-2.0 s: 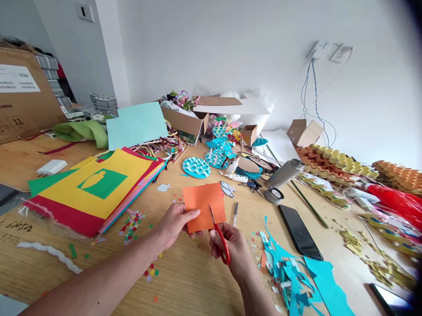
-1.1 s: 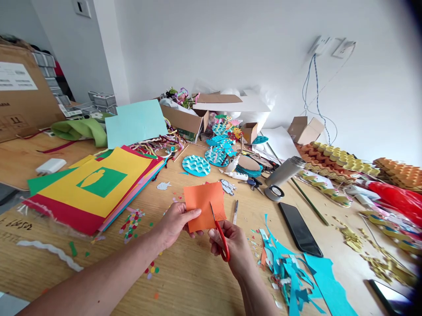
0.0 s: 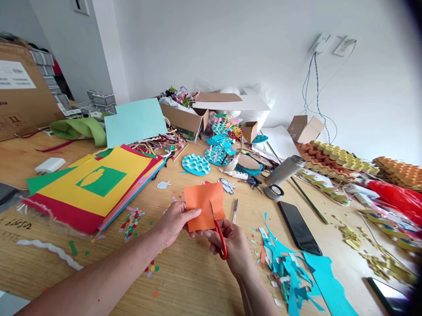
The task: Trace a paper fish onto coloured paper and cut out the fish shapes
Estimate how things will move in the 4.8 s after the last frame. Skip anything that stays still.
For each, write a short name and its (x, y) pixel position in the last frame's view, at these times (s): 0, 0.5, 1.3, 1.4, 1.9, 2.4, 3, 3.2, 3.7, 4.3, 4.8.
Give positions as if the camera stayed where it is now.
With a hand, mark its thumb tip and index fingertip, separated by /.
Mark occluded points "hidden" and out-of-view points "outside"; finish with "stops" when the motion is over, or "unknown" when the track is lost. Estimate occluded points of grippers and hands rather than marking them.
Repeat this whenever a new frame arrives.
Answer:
orange paper sheet: (204, 206) (204, 207) (202, 204) (202, 204) (201, 207) (215, 221) (202, 200) (193, 193) (196, 192) stops
red-handled scissors: (219, 232) (219, 231) (219, 233) (219, 233) (252, 225) (248, 221) (237, 226) (230, 232) (219, 239) stops
left hand: (206, 210)/(207, 218) (206, 211)/(208, 220) (202, 207)/(203, 212) (201, 206)/(201, 210) (198, 208)/(196, 211) (194, 202)/(208, 215) (200, 203)/(202, 200) (193, 195)/(196, 191) (195, 196)/(200, 190) (197, 199)/(202, 194) (196, 198)/(201, 194)
right hand: (203, 233)/(211, 233) (204, 232)/(210, 230) (209, 232)/(213, 235) (210, 233)/(212, 236) (244, 219)/(238, 221) (236, 215)/(238, 220) (230, 215)/(230, 219) (220, 223)/(221, 230) (209, 230)/(214, 241) (206, 233)/(214, 239) (205, 233)/(214, 238)

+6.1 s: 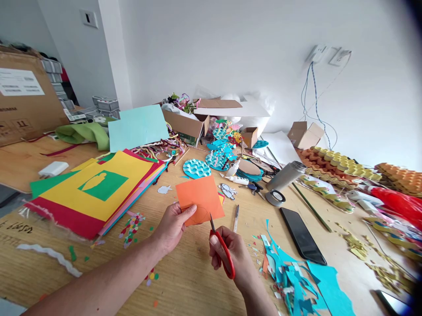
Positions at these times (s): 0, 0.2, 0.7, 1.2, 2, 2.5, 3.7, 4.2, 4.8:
orange paper sheet: (199, 200) (200, 200) (200, 201) (202, 203) (204, 207) (204, 207) (191, 191) (181, 184) (181, 184)
red-handled scissors: (218, 242) (218, 242) (219, 241) (219, 241) (219, 241) (219, 241) (219, 222) (234, 188) (217, 182)
small orange paper rectangle: hidden hidden hidden hidden hidden hidden (199, 214) (225, 195) (215, 197)
left hand: (199, 205)/(203, 202) (199, 205)/(203, 202) (199, 207)/(204, 202) (201, 208)/(205, 204) (204, 212)/(209, 207) (204, 213)/(209, 208) (194, 202)/(194, 198) (184, 194)/(185, 192) (183, 193)/(182, 192)
right hand: (205, 239)/(214, 245) (205, 239)/(214, 245) (205, 238)/(216, 245) (205, 238)/(216, 245) (205, 237)/(214, 243) (205, 237)/(216, 243) (206, 215)/(214, 217) (228, 190)/(231, 187) (213, 184)/(213, 180)

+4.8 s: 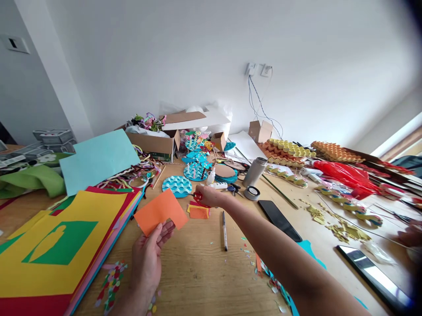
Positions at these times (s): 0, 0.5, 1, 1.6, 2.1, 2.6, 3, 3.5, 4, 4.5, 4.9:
orange paper sheet: (161, 212) (170, 216) (170, 217) (170, 216) (161, 213) (161, 213) (192, 239) (199, 259) stops
red-handled scissors: (198, 197) (244, 210) (240, 214) (243, 215) stops
small orange paper rectangle: (199, 212) (199, 212) (199, 212) (199, 212) (198, 215) (196, 222) stops
left hand: (164, 223)/(164, 220) (172, 228)/(172, 224) (173, 228)/(175, 227) (172, 229)/(174, 226) (165, 225)/(166, 223) (165, 225)/(166, 223) (187, 244)/(188, 251) (189, 272)/(191, 273) (190, 274)/(189, 272) (191, 273)/(190, 276) (193, 270)/(195, 277)
right hand: (195, 199)/(195, 194) (238, 214)/(247, 213) (239, 212)/(240, 207) (226, 211)/(221, 210) (209, 225)/(198, 222) (208, 225)/(197, 222) (215, 221)/(204, 214) (214, 222)/(205, 214) (215, 221)/(207, 214) (219, 219)/(209, 209) (222, 209)/(216, 205)

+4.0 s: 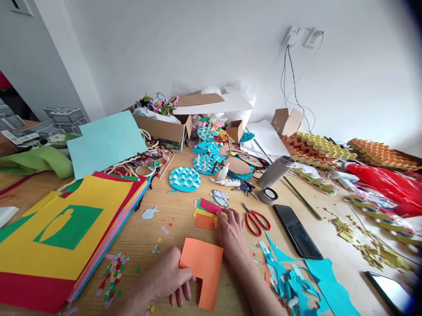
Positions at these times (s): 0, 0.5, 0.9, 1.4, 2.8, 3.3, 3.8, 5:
orange paper sheet: (203, 267) (203, 268) (205, 267) (204, 250) (238, 302) (233, 289) (228, 274) (228, 274)
left hand: (192, 279)/(191, 277) (193, 279)/(191, 281) (195, 278)/(196, 284) (198, 266)/(199, 271) (95, 259)/(101, 252) (93, 238)/(93, 222) (101, 239)/(99, 214) (77, 230)/(100, 203)
right hand: (223, 222)/(215, 213) (228, 222)/(218, 210) (233, 214)/(227, 208) (220, 246)/(215, 239) (247, 289)/(238, 283) unknown

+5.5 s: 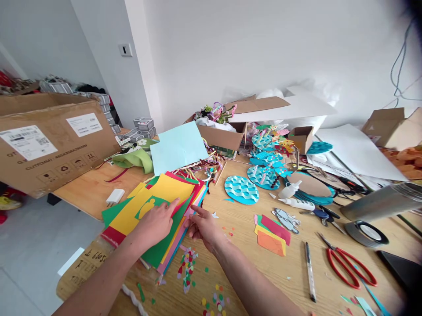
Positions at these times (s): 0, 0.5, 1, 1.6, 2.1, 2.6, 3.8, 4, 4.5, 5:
bunch of coloured sheets topped by a yellow cut-out sheet: (152, 209) (153, 211) (152, 210) (151, 209) (145, 209) (146, 210) (145, 209) (144, 209) (139, 209) (149, 212)
golden yellow paper sheet: hidden (177, 235) (179, 235) (174, 225) (175, 218) (176, 219) (173, 211) (170, 207) (171, 195) hidden
pale yellow paper sheet: hidden hidden hidden hidden hidden hidden (186, 201) (182, 205) (174, 216) (182, 207)
left hand: (168, 216)/(178, 199) (177, 218)/(180, 201) (178, 216)/(178, 199) (168, 212)/(172, 189) (164, 209)/(167, 191) (165, 209)/(167, 191) (173, 215)/(177, 199) (166, 218)/(176, 197) (157, 213)/(170, 205) (177, 225)/(174, 212)
right hand: (187, 215)/(190, 206) (191, 210)/(192, 206) (187, 216)/(185, 208) (191, 211)/(186, 199) (194, 210)/(193, 203) (191, 214)/(195, 203) (184, 213)/(180, 206) (181, 210)/(177, 204) (186, 208)/(185, 209) (182, 214)/(183, 214)

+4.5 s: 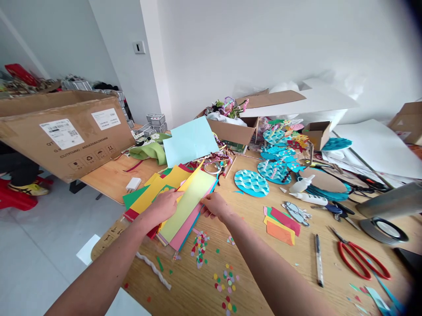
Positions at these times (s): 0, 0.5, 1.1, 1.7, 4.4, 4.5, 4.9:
bunch of coloured sheets topped by a yellow cut-out sheet: (157, 194) (167, 197) (168, 199) (164, 197) (172, 203) stops
pale yellow paper sheet: (187, 204) (194, 195) (198, 194) (194, 191) hidden hidden hidden
blue paper offcut: hidden outside outside hidden hidden outside (309, 289)
left hand: (173, 199)/(184, 193) (191, 211)/(187, 199) (190, 212)/(186, 208) (181, 203)/(182, 208) (196, 211)/(191, 197) (194, 212)/(189, 197) (252, 266)/(246, 242)
right hand: (198, 197)/(197, 198) (195, 201)/(195, 202) (208, 211)/(207, 214) (217, 219)/(216, 222) unknown

